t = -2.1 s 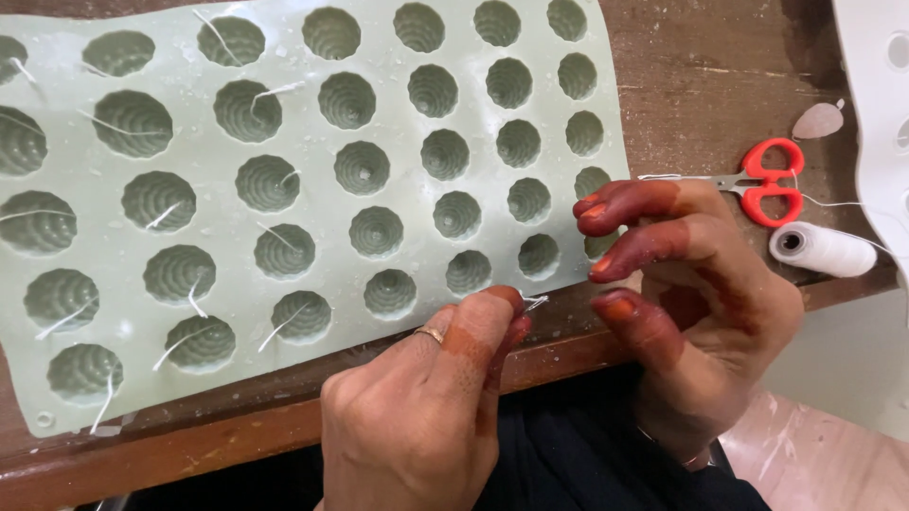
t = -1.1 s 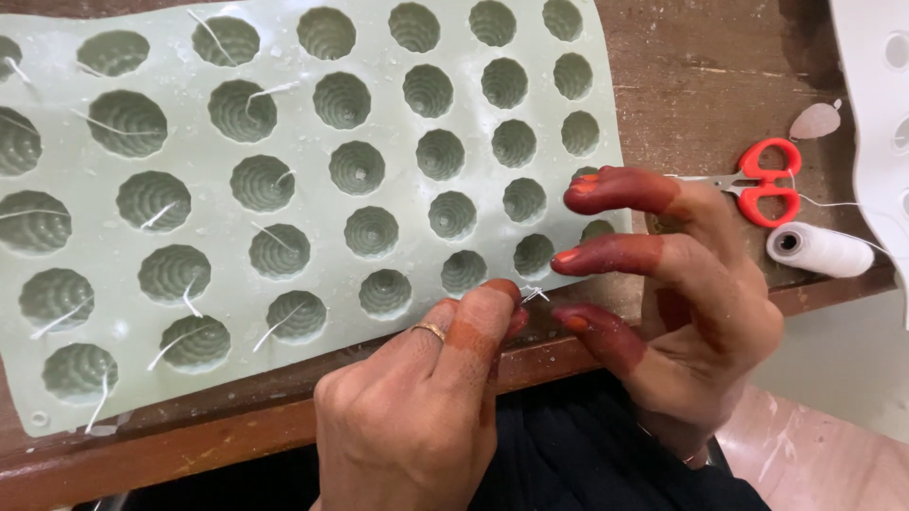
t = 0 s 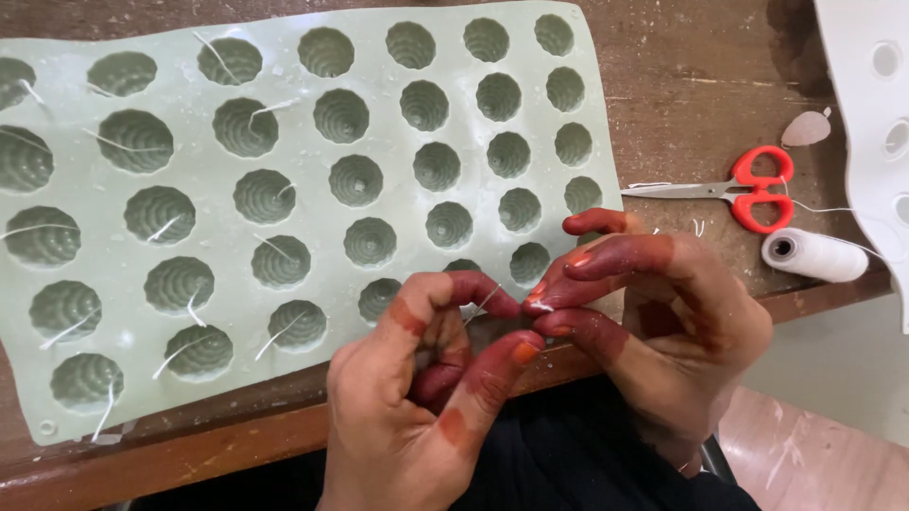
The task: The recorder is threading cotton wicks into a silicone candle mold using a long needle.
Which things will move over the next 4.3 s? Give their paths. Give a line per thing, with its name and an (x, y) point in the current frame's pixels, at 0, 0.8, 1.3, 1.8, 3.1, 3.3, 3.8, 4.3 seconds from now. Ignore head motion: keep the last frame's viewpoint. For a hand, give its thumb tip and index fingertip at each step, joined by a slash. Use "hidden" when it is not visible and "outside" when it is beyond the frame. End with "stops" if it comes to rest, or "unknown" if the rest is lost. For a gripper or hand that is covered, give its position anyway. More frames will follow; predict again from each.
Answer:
long metal needle: (481, 304) (467, 304) (467, 306) (470, 316) (465, 327) (473, 335) (495, 354) (519, 375)
short white cotton wick: (540, 305) (529, 316) (522, 323) hidden (518, 320) (509, 314) (514, 305) (571, 293)
left hand: (527, 343)/(494, 300) (510, 329)/(489, 307) (500, 325)/(479, 303) (500, 330)/(482, 302) (495, 320)/(480, 297) (483, 314)/(469, 292) (485, 313)/(471, 292) (544, 351)/(528, 318)
right hand: (553, 310)/(594, 269) (512, 349)/(540, 293) (534, 320)/(550, 294) (507, 338)/(537, 291) (515, 325)/(540, 295) (526, 316)/(554, 280) (569, 322)/(548, 317) (578, 295)/(573, 287)

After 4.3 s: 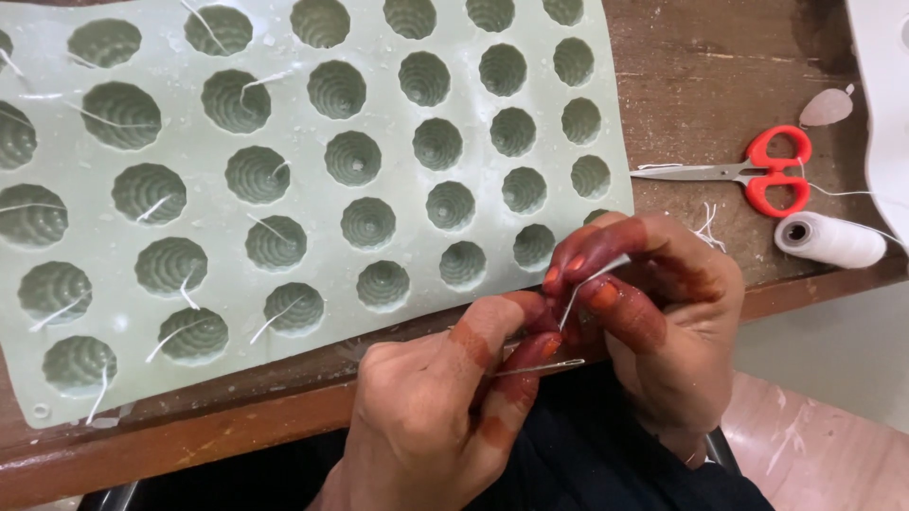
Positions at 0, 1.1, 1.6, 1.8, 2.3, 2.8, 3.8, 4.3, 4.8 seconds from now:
long metal needle: (523, 370) (448, 343) (508, 298) (514, 295) (525, 299) stops
short white cotton wick: (579, 285) (580, 298) (554, 293) (543, 289) (541, 290) stops
left hand: (550, 346)/(534, 311) (536, 360)/(487, 299) (494, 313)/(491, 295) (499, 314)/(492, 294) (510, 320)/(497, 297) (513, 321)/(497, 300) (511, 317)/(499, 297) stops
right hand: (586, 287)/(581, 279) (591, 296)/(588, 294) (565, 292)/(568, 288) (555, 291)/(563, 283) (554, 289)/(562, 278) (546, 292)/(555, 285) (557, 294)/(556, 285) (553, 293)/(554, 284) (545, 299)/(553, 282)

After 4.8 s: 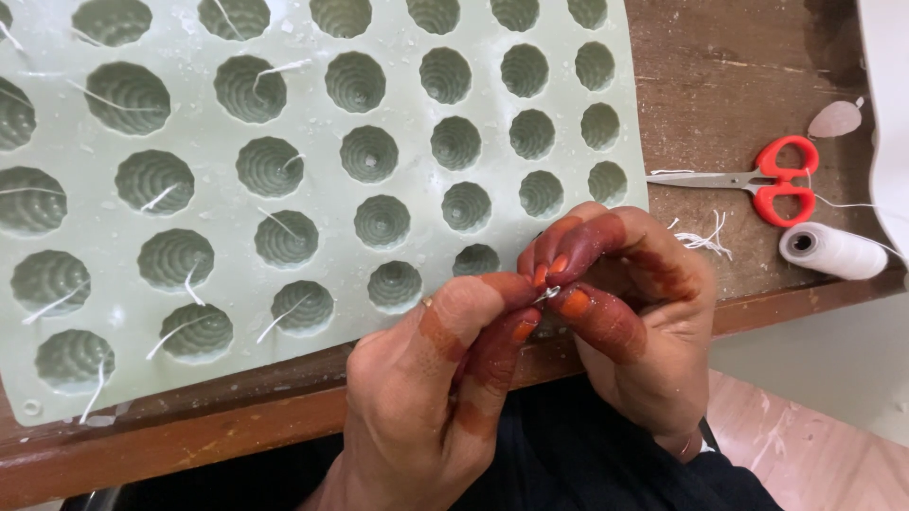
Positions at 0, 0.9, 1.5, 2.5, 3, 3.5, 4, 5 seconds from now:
long metal needle: (540, 298) hidden hidden (484, 300) (493, 311) (492, 306) (495, 295) (530, 280)
short white cotton wick: (551, 291) (549, 274) (541, 287) (541, 307) (545, 300) (550, 292) (554, 285) (548, 271)
left hand: (532, 316)/(520, 289) (507, 328)/(522, 283) (492, 331)/(519, 279) (533, 326)/(487, 280) (513, 308)/(483, 275) (511, 303)/(486, 274) (473, 296)/(498, 291) (516, 298)/(509, 278)
right hand: (562, 300)/(570, 282) (544, 307)/(572, 272) (601, 285)/(600, 269) (559, 319)/(559, 276) (526, 293)/(554, 267) (534, 294)/(553, 272) (570, 282)/(568, 275) (553, 278)/(572, 271)

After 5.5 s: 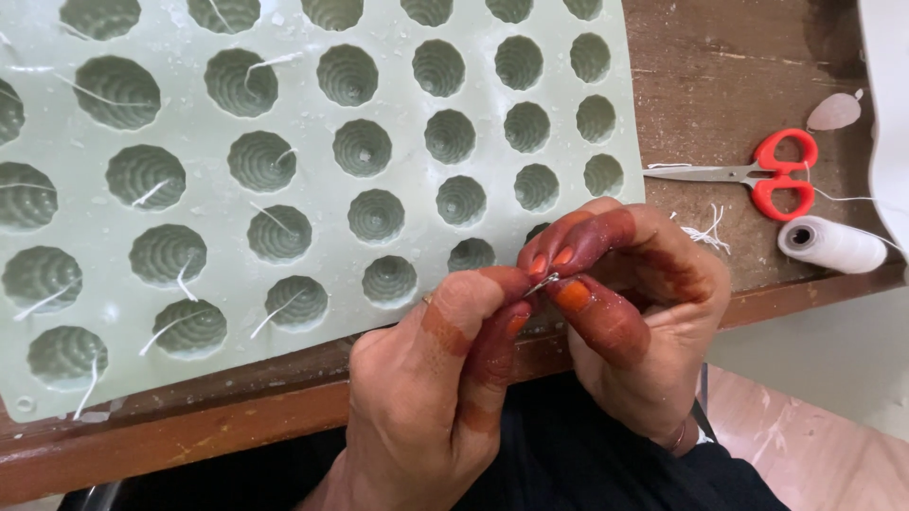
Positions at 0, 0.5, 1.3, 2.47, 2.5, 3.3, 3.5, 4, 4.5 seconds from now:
pale green silicone candle mold: (361, 148) (361, 148) (361, 148) (361, 148) (361, 148) (361, 148) (346, 109) (438, 41) (429, 45)
long metal needle: (535, 288) (535, 288) (542, 290) hidden hidden (673, 262) (695, 260) (662, 278) (602, 296)
short white cotton wick: (552, 278) (553, 278) (559, 273) (523, 268) (522, 268) (786, 264) (810, 264) (818, 311) (771, 373)
left hand: (523, 305)/(512, 285) (521, 309)/(513, 288) (517, 317)/(516, 291) (504, 323)/(504, 292) (514, 320)/(507, 291) (345, 287)/(355, 257) (379, 277)/(377, 252) (428, 195)/(437, 228) (427, 208)/(435, 229)
right hand: (560, 286)/(574, 277) (559, 284)/(570, 277) (556, 290)/(580, 249) (537, 310)/(541, 267) (546, 298)/(548, 263) (745, 267)/(747, 266) (770, 263)/(763, 256) (802, 295)/(779, 294) (735, 356)/(771, 320)

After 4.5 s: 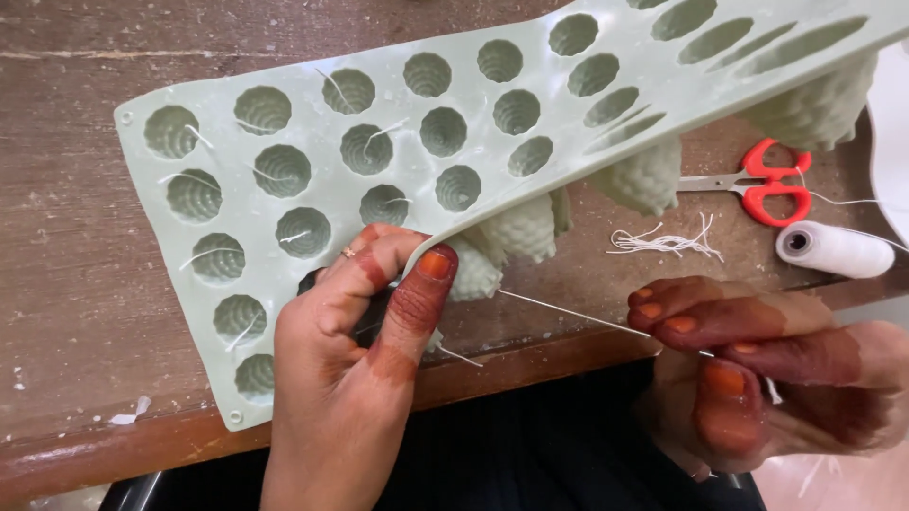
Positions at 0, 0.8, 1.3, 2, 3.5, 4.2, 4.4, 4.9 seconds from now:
pale green silicone candle mold: (443, 132) (448, 134) (453, 136) (465, 137) (475, 188) (464, 192) (452, 192) (450, 202)
long metal needle: (611, 325) (606, 324) (605, 323) (579, 306) (555, 293) (493, 304) hidden hidden
short white cotton wick: (771, 389) (764, 406) (730, 385) (697, 370) hidden hidden hidden hidden
left hand: (450, 264)/(456, 279) (460, 280)/(454, 264) (471, 289)/(447, 259) (482, 282)/(447, 241) (480, 293)/(475, 251) (452, 304)/(445, 280) (450, 310)/(456, 303) (429, 299)/(441, 311)
right hand: (737, 374)/(765, 341) (716, 405)/(768, 360) (703, 379)/(732, 336) (653, 369)/(694, 331) (586, 314)/(599, 311) (586, 348)/(625, 310) (533, 387)/(593, 346) (483, 367)/(481, 329)

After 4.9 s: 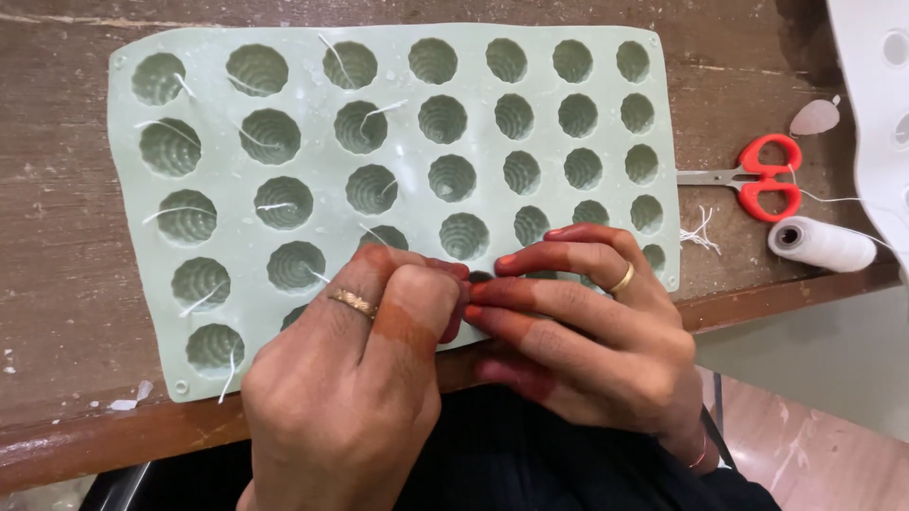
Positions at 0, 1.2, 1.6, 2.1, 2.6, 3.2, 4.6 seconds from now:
pale green silicone candle mold: (450, 177) (450, 177) (450, 177) (450, 177) (450, 177) (450, 177) (431, 199)
long metal needle: hidden hidden (547, 282) (541, 283) (592, 286) (700, 249) (723, 217)
short white cotton wick: hidden hidden hidden hidden (480, 299) hidden (457, 310)
left hand: (425, 279)/(437, 290) (491, 322)/(478, 236) (489, 320)/(474, 242) (485, 314)/(472, 234) (481, 314)/(477, 239) (462, 292)/(468, 290) (172, 270)/(85, 210)
right hand: (478, 351)/(477, 312) (510, 297)/(515, 267) (516, 292)/(525, 264) (530, 279)/(546, 267) (598, 276)/(596, 276) (726, 246)/(712, 252) (755, 225)/(740, 223)

